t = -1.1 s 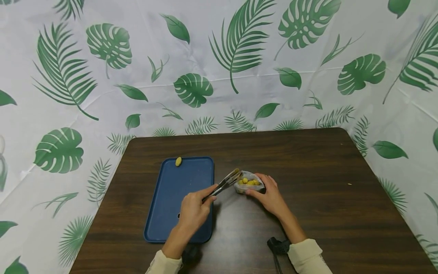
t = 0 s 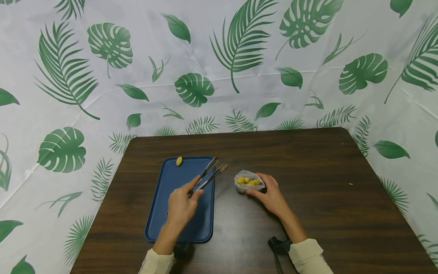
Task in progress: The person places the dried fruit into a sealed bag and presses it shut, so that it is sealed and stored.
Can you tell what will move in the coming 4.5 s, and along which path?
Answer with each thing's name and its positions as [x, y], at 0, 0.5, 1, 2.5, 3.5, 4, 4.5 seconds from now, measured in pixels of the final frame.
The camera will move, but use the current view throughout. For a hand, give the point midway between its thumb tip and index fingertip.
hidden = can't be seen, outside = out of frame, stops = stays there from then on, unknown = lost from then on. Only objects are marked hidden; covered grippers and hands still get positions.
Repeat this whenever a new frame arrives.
metal tongs: [196, 186] [187, 185] [180, 183] [166, 181] stops
left hand: [204, 183] [194, 180] [186, 178] [172, 176] stops

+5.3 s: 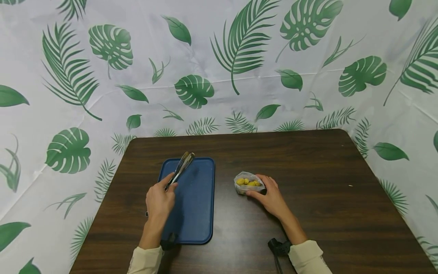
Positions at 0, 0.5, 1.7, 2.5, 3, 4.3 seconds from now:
metal tongs: [170, 181] [175, 183] [194, 187] [204, 188] [209, 190] [224, 192]
yellow dried fruit piece: [189, 157] [195, 158] [216, 164] [228, 167] [235, 171] hidden
left hand: [177, 177] [182, 177] [200, 183] [210, 186] [215, 187] [232, 190]

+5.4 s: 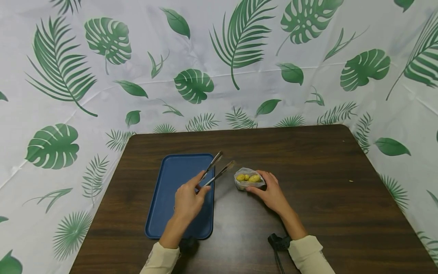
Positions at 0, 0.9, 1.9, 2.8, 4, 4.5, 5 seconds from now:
metal tongs: [203, 183] [190, 183] [171, 181] [154, 183] [138, 188] stops
left hand: [210, 178] [196, 177] [178, 175] [160, 177] [142, 183] [140, 184] [195, 170]

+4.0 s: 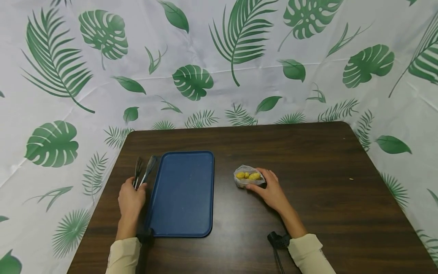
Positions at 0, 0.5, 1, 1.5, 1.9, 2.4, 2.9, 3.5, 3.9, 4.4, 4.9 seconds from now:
left hand: [141, 181] [138, 183] [194, 169] [234, 168] [239, 173] [233, 174] [241, 176] [234, 173] [239, 165] [231, 157] [235, 149]
right hand: [252, 178] [252, 177] [258, 174] [259, 179] [259, 177] [261, 179] [262, 174] [264, 177] [274, 170] [262, 179] [262, 185]

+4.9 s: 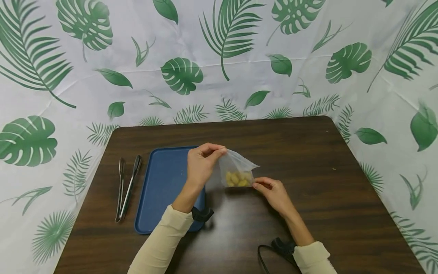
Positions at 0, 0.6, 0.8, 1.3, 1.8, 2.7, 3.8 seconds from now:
clear zip bag of dried fruit: [237, 170] [234, 164] [235, 162] [241, 161] [241, 170] [236, 187] [232, 192]
left hand: [228, 148] [217, 153] [225, 170] [222, 175] [224, 158] [233, 174] [234, 182]
right hand: [253, 181] [251, 164] [253, 159] [270, 151] [260, 163] [254, 178] [242, 183]

